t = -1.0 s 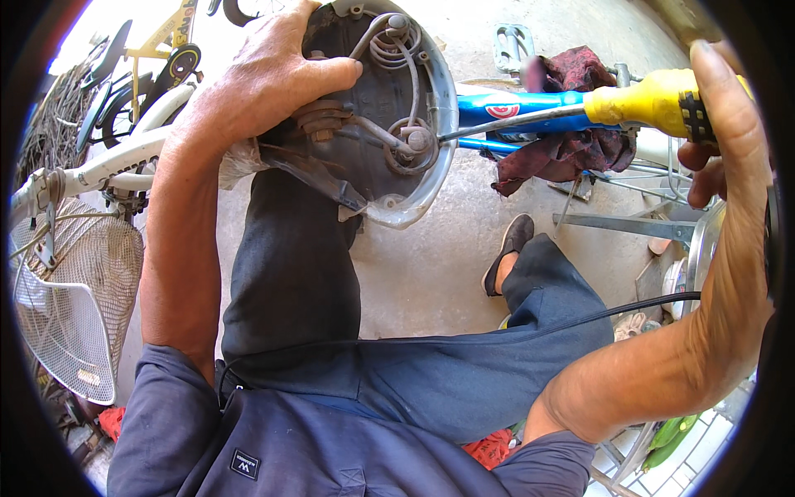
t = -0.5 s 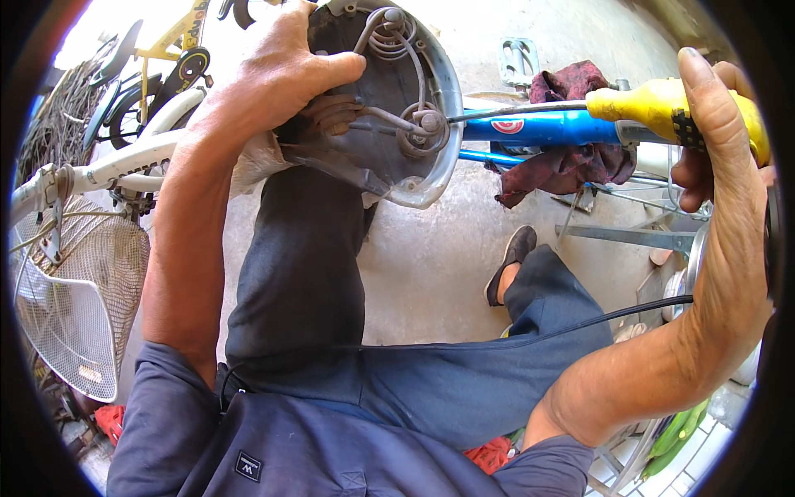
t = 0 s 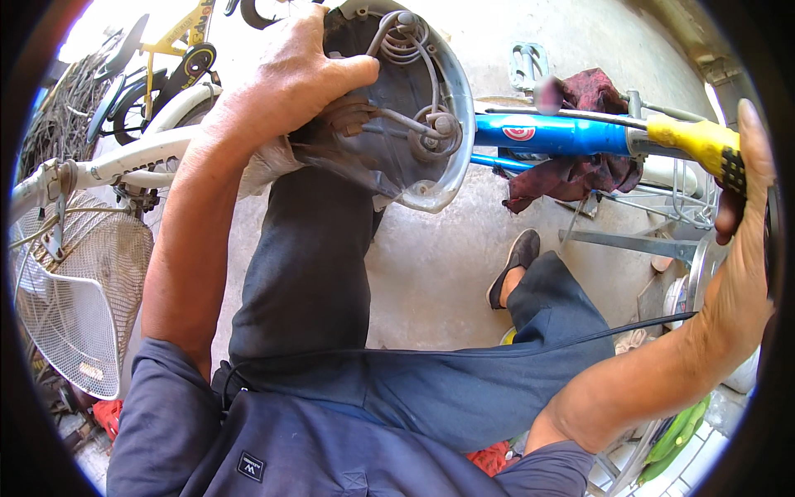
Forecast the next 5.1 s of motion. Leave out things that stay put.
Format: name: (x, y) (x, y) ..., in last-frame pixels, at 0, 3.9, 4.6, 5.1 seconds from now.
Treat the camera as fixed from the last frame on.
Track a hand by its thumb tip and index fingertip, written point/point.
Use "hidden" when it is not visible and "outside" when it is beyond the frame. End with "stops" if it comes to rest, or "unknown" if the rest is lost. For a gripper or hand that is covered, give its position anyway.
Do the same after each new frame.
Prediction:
left hand: (380, 63)/(342, 22) (369, 57)/(324, 37) (376, 61)/(326, 40) (391, 67)/(339, 34)

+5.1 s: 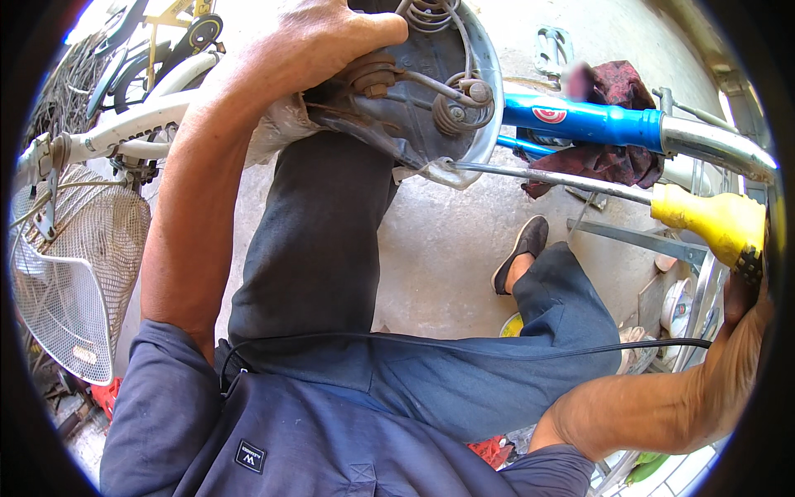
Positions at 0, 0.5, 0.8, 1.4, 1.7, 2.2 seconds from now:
yellow-handled screwdriver: hidden (664, 201) (669, 200) (630, 171) (627, 213) (622, 236)
gray bicycle saddle with springs: (411, 82) (411, 84) (408, 78) (392, 66) (391, 69) (385, 71)
left hand: (426, 26)/outside (399, 18)/outside (426, 26)/outside (372, 18)/(332, 12) (408, 24)/outside (367, 76)/(308, 5)

